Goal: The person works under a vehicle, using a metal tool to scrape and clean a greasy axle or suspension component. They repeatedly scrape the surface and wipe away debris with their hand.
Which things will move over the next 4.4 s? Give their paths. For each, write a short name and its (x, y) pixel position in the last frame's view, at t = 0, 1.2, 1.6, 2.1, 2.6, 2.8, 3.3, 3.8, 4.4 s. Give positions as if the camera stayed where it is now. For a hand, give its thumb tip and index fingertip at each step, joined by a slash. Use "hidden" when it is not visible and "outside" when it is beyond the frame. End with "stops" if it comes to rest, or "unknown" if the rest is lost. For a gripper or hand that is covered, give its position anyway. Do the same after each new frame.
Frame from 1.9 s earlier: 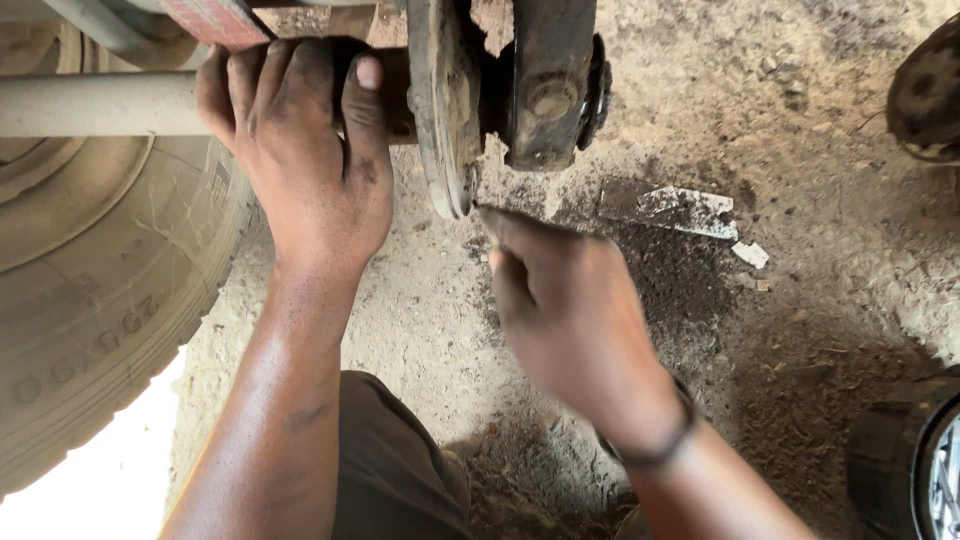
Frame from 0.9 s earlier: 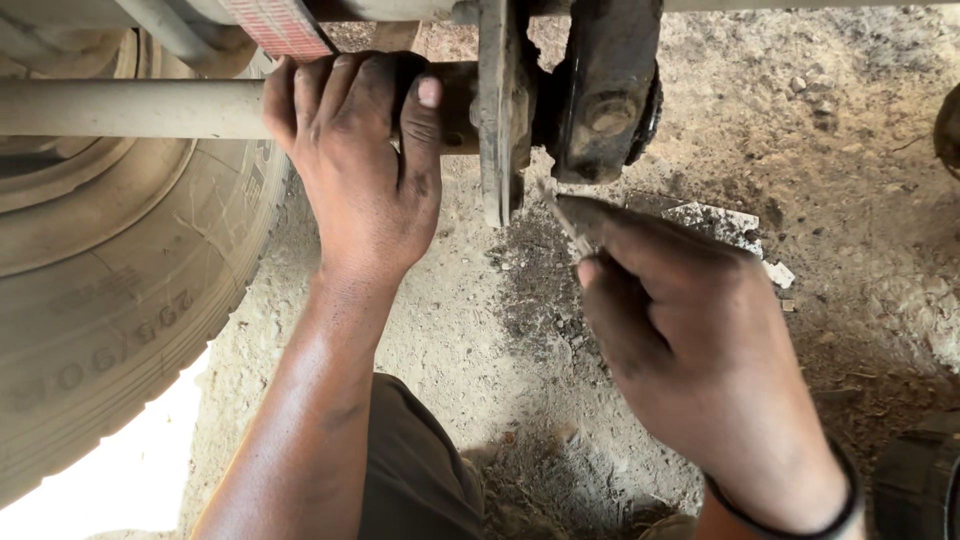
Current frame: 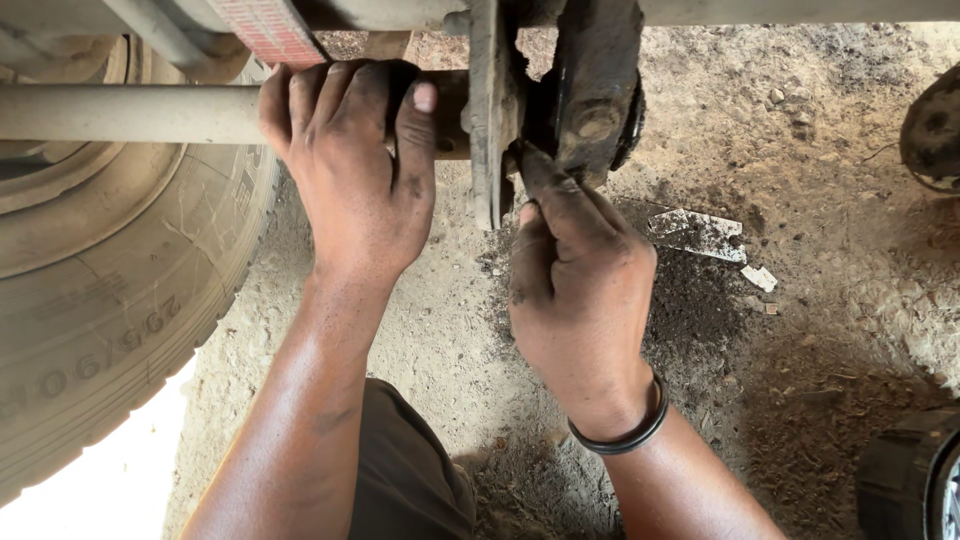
thin metal scraper blade: (521, 183) (510, 191) (513, 182) (504, 174) (519, 171) (518, 191) (523, 169) (517, 122) (514, 168)
right hand: (543, 223)/(529, 166) (534, 233)/(519, 168) (519, 244)/(509, 185) (549, 233)/(525, 175) (557, 225)/(532, 172) (538, 224)/(529, 185) (533, 215)/(528, 183) (528, 160)/(512, 184) (516, 200)/(507, 218)

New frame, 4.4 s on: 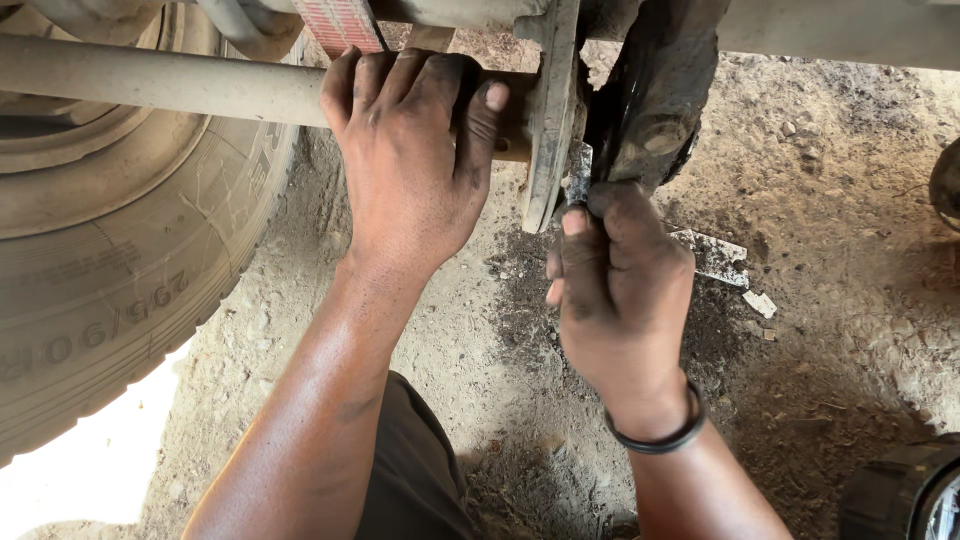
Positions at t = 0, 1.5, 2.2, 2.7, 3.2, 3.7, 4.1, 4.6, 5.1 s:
thin metal scraper blade: (579, 175) (574, 177) (585, 179) (574, 183) (561, 210) (556, 217) (560, 201) (562, 180) (552, 202)
left hand: (493, 85)/(465, 80) (488, 83)/(459, 84) (485, 84)/(452, 96) (478, 86)/(453, 102) (473, 87)/(452, 95) (475, 89)/(458, 97) (466, 90)/(456, 86) (475, 89)/(456, 91) (476, 90)/(459, 89)
right hand: (578, 208)/(566, 225) (590, 218)/(575, 231) (582, 208)/(573, 227) (582, 220)/(561, 250) (560, 231)/(550, 255) (561, 233)/(545, 242) (564, 225)/(544, 237) (571, 208)/(557, 235) (559, 220)/(545, 249)

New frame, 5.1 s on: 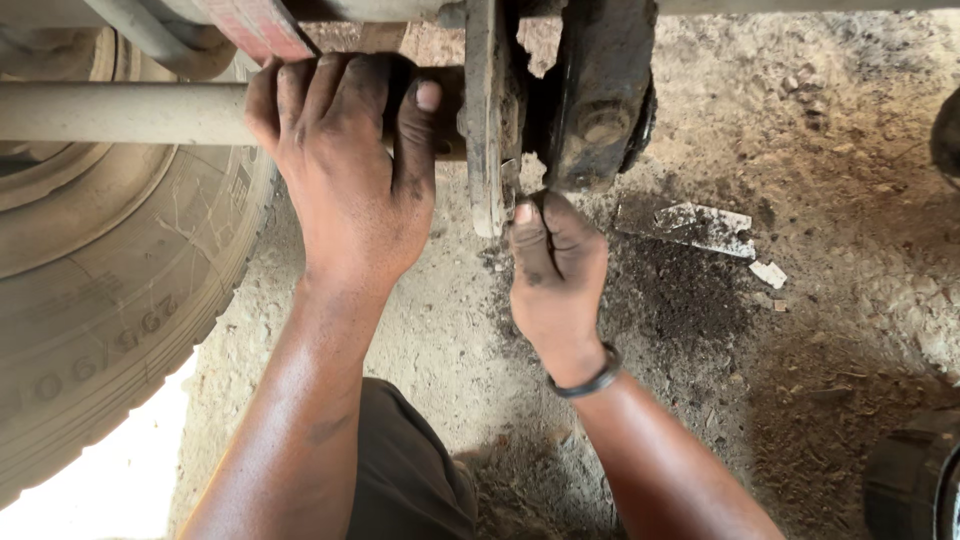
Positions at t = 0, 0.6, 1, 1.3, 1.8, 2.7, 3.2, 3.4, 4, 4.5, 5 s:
left hand: (409, 90)/(396, 90) (413, 93)/(397, 98) (408, 92)/(400, 94) (403, 96)/(397, 97) (399, 101)/(396, 104) (402, 108)/(394, 108) (394, 103)/(393, 102) (399, 94)/(393, 103) stops
right hand: (525, 213)/(517, 244) (527, 230)/(524, 255) (529, 220)/(528, 257) (533, 223)/(524, 248) (530, 221)/(520, 256) (526, 226)/(518, 262) (522, 229)/(516, 269) (521, 227)/(513, 268) (528, 221)/(522, 265) (530, 231)/(528, 267) (524, 224)/(517, 267)

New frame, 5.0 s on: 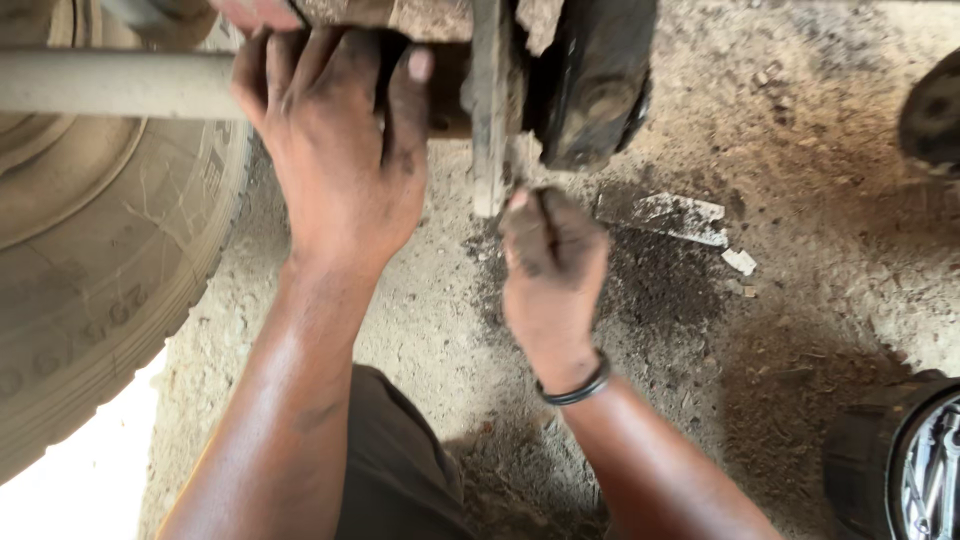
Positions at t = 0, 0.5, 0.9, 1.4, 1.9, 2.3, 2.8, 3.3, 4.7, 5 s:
thin metal scraper blade: (518, 174) (523, 178) (524, 163) (528, 163) (514, 165) (550, 262) (536, 152) (529, 186) (545, 158) (542, 134)
left hand: (393, 63)/(389, 73) (397, 56)/(391, 63) (402, 60)/(386, 79) (406, 58)/(388, 83) (393, 53)/(391, 78) (391, 50)/(389, 74) (396, 56)/(390, 85) stops
right hand: (519, 207)/(512, 251) (528, 197)/(522, 240) (540, 204)/(522, 242) (553, 194)/(526, 212) (531, 191)/(492, 217) (532, 177)/(503, 214) (555, 204)/(523, 232) (567, 241)/(552, 229) (573, 190)/(548, 160) (549, 140)/(529, 84)

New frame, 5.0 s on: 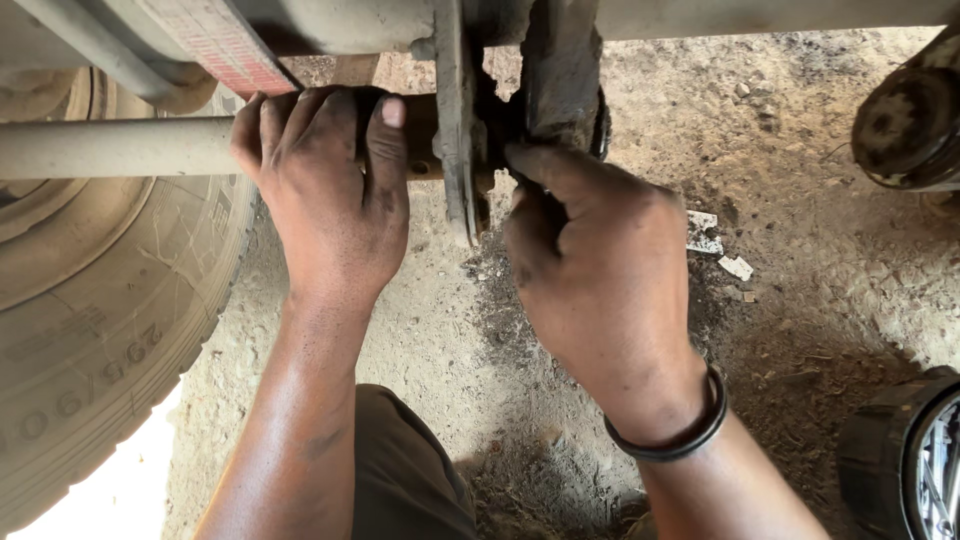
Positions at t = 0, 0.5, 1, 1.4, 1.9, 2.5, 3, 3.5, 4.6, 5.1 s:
thin metal scraper blade: (516, 175) (505, 185) (508, 146) (485, 100) (515, 101) (503, 106) (489, 112) (487, 58) (545, 115) (516, 146)
left hand: (385, 103)/(380, 136) (380, 99)/(378, 126) (385, 99)/(378, 136) (380, 99)/(379, 121) (382, 100)/(381, 116) (378, 102)/(377, 122) (378, 99)/(380, 117) (386, 102)/(385, 113) (380, 111)/(383, 121) (390, 112)/(381, 125)
right hand: (522, 182)/(503, 134) (550, 225)/(535, 189) (590, 221)/(560, 182) (547, 115)/(542, 89) (628, 131)/(612, 123) (542, 89)/(513, 74) (579, 109)/(543, 73) (552, 67)/(522, 64) (667, 168)/(645, 148) (577, 191)/(577, 183)

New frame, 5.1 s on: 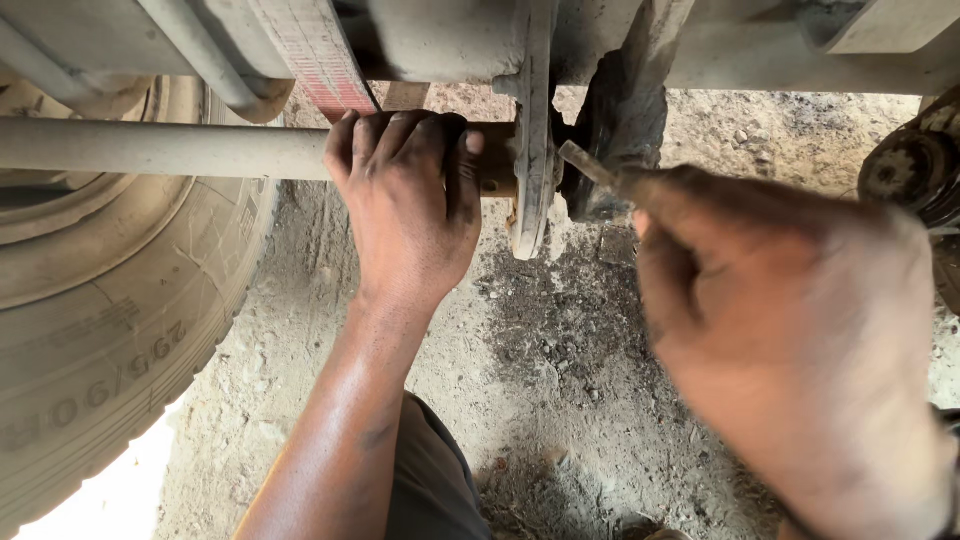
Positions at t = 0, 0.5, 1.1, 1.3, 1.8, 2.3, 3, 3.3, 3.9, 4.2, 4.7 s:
thin metal scraper blade: (591, 168) (583, 134) (609, 105) (617, 95) (621, 87) (625, 80) (625, 159) (619, 155) (607, 144) (605, 154) (570, 134)
right hand: (647, 208)/(642, 201) (623, 166)/(633, 157) (608, 114)/(592, 111) (643, 122)/(632, 98) (651, 110)/(640, 123) (666, 137)/(645, 91) (696, 159)/(672, 186) (638, 157)/(630, 199) (683, 160)/(666, 212) (668, 154)/(668, 205) (637, 128)/(635, 176)

